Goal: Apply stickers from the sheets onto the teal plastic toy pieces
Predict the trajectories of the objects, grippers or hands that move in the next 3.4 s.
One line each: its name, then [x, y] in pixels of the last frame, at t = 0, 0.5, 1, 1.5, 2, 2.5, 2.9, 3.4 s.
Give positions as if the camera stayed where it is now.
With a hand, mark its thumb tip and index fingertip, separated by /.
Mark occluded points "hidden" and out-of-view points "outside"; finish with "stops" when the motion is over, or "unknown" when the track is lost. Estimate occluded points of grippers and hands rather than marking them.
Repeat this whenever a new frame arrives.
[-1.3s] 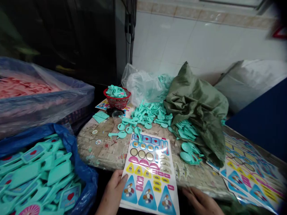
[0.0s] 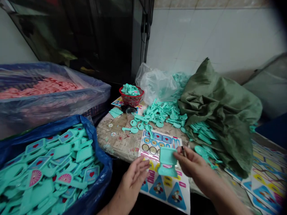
teal square toy monitor: [168, 162] [146, 170] [165, 158] [165, 159] [166, 160] [163, 161] [163, 171] [162, 172]
blue heart sticker: [167, 139] [167, 139] [167, 139] [167, 139] [174, 120] [168, 157] [164, 164] [163, 167]
left hand: [145, 169]/[145, 157] [146, 163]/[150, 161] [166, 154]/[167, 154] [167, 154]/[168, 153] [168, 156]/[169, 155] [156, 147]/[165, 149] [152, 154]/[166, 156] [152, 156]/[165, 158]
right hand: [175, 151]/[180, 156] [174, 149]/[170, 151] [176, 141]/[176, 142] [172, 142]/[175, 146] [178, 123]/[182, 130] [174, 161]/[178, 166] [171, 168]/[175, 173] [169, 171]/[175, 175]

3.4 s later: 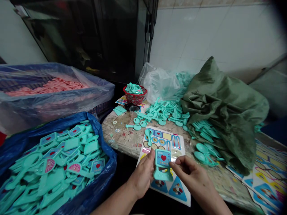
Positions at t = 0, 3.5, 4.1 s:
teal square toy monitor: [163, 164] [53, 156] [53, 156]
blue heart sticker: [164, 158] [54, 154] [54, 154]
teal round-headed toy mirror: [135, 127] [147, 158] [133, 135]
left hand: [154, 149]/[166, 151] [143, 158]/[142, 146] [131, 138]/[127, 130]
right hand: [170, 164]/[175, 168] [153, 165]/[148, 157] unknown

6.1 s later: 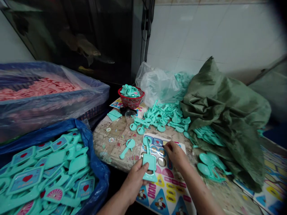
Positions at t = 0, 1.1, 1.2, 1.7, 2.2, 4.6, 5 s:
teal square toy monitor: [149, 167] [151, 178] [152, 183] [154, 191] [153, 194] hidden hidden
blue heart sticker: [158, 142] [154, 173] [154, 173] [154, 178] [153, 185] hidden hidden
left hand: [151, 163]/[152, 160] [139, 165]/[153, 162] [140, 169]/[155, 165] [140, 176]/[156, 172] [153, 187]/[158, 174] unknown
right hand: [166, 146]/[166, 149] [162, 178]/[168, 183] [163, 180]/[169, 183] [163, 185]/[170, 188] [162, 187]/[168, 188] [216, 143]/[216, 146] [207, 154]/[211, 166]

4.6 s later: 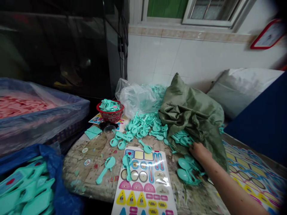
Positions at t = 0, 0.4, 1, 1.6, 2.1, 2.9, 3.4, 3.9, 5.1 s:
teal square toy monitor: hidden [170, 161] [113, 202] [122, 186] [124, 185] [124, 187] [120, 195] outside outside
blue heart sticker: [130, 153] [130, 153] [130, 153] [130, 153] [130, 153] [132, 146] [126, 183] [127, 200] [118, 210]
right hand: [190, 146]/[191, 148] [177, 160]/[183, 172] [126, 175]/[132, 175] [138, 152]/[139, 157] [138, 155]/[139, 157] [137, 145]/[141, 151] [132, 183]/[139, 188] [134, 203]/[142, 204] [138, 208]/[143, 207]

